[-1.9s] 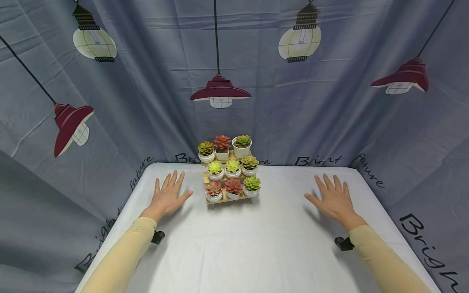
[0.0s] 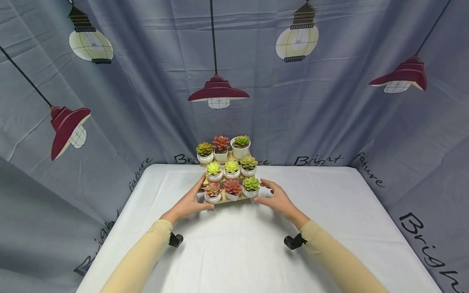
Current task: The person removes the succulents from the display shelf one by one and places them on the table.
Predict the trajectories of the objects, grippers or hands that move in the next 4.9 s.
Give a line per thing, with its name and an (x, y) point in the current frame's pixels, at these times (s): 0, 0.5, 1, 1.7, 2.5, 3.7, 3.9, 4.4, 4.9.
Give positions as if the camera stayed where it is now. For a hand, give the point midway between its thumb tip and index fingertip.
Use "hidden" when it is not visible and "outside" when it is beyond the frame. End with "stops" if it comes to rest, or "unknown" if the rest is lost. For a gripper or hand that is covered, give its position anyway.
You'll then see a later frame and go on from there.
green succulent in round white pot: (251, 187) (251, 187) (251, 187) (251, 186) (251, 186) (251, 186) (254, 187) (270, 184) (278, 179)
right hand: (262, 189) (258, 189) (256, 190) (255, 189) (255, 189) (256, 189) (259, 189) (275, 186) (284, 181)

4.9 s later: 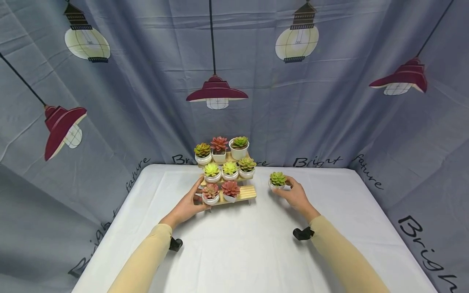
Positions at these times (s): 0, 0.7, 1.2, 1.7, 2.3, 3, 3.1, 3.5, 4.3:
right hand: (283, 183) (286, 187) (287, 188) (288, 188) (299, 184) (261, 195) (257, 196) (246, 196) (242, 192)

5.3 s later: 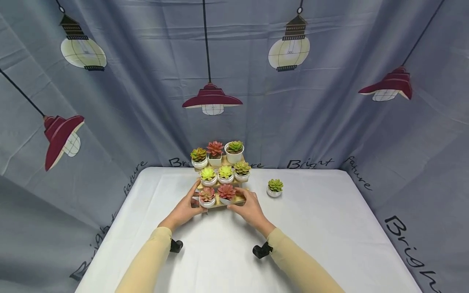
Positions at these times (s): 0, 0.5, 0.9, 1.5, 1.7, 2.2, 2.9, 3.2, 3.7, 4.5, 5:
red succulent in angular white pot: (226, 194) (227, 194) (227, 194) (226, 194) (226, 195) (227, 195) (248, 199) (269, 197) (299, 191) stops
right hand: (236, 196) (236, 196) (235, 196) (234, 197) (234, 196) (235, 198) (256, 201) (277, 199) (307, 192) stops

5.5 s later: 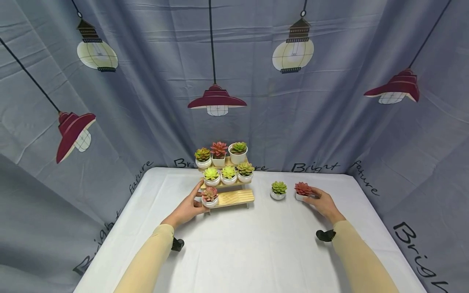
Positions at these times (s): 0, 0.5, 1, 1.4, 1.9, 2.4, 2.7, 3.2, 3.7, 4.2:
right hand: (313, 193) (314, 194) (321, 192) (326, 188) (312, 183) (287, 189) (273, 193) (251, 202) (235, 203) (224, 201)

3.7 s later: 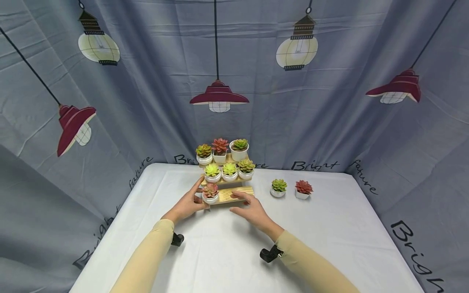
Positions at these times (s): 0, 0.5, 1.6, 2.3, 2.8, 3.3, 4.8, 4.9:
pink succulent in round white pot: (210, 193) (210, 193) (211, 194) (210, 193) (212, 193) (219, 196) (277, 197) (282, 197)
right hand: (236, 200) (225, 198) (216, 195) (216, 195) (218, 195) (225, 199) (284, 200) (289, 199)

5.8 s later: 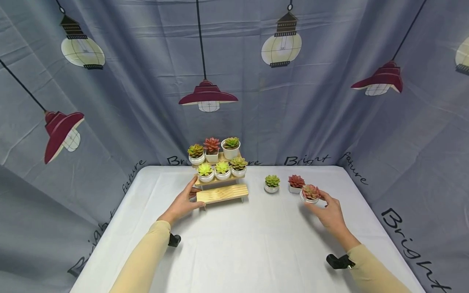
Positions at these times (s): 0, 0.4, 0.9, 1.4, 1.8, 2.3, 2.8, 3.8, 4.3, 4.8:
pink succulent in round white pot: (310, 194) (323, 193) (323, 191) (322, 186) stops
right hand: (318, 197) (330, 196) (330, 193) (330, 189) (329, 188) (328, 188) (328, 188) (332, 193) (346, 189) (338, 178)

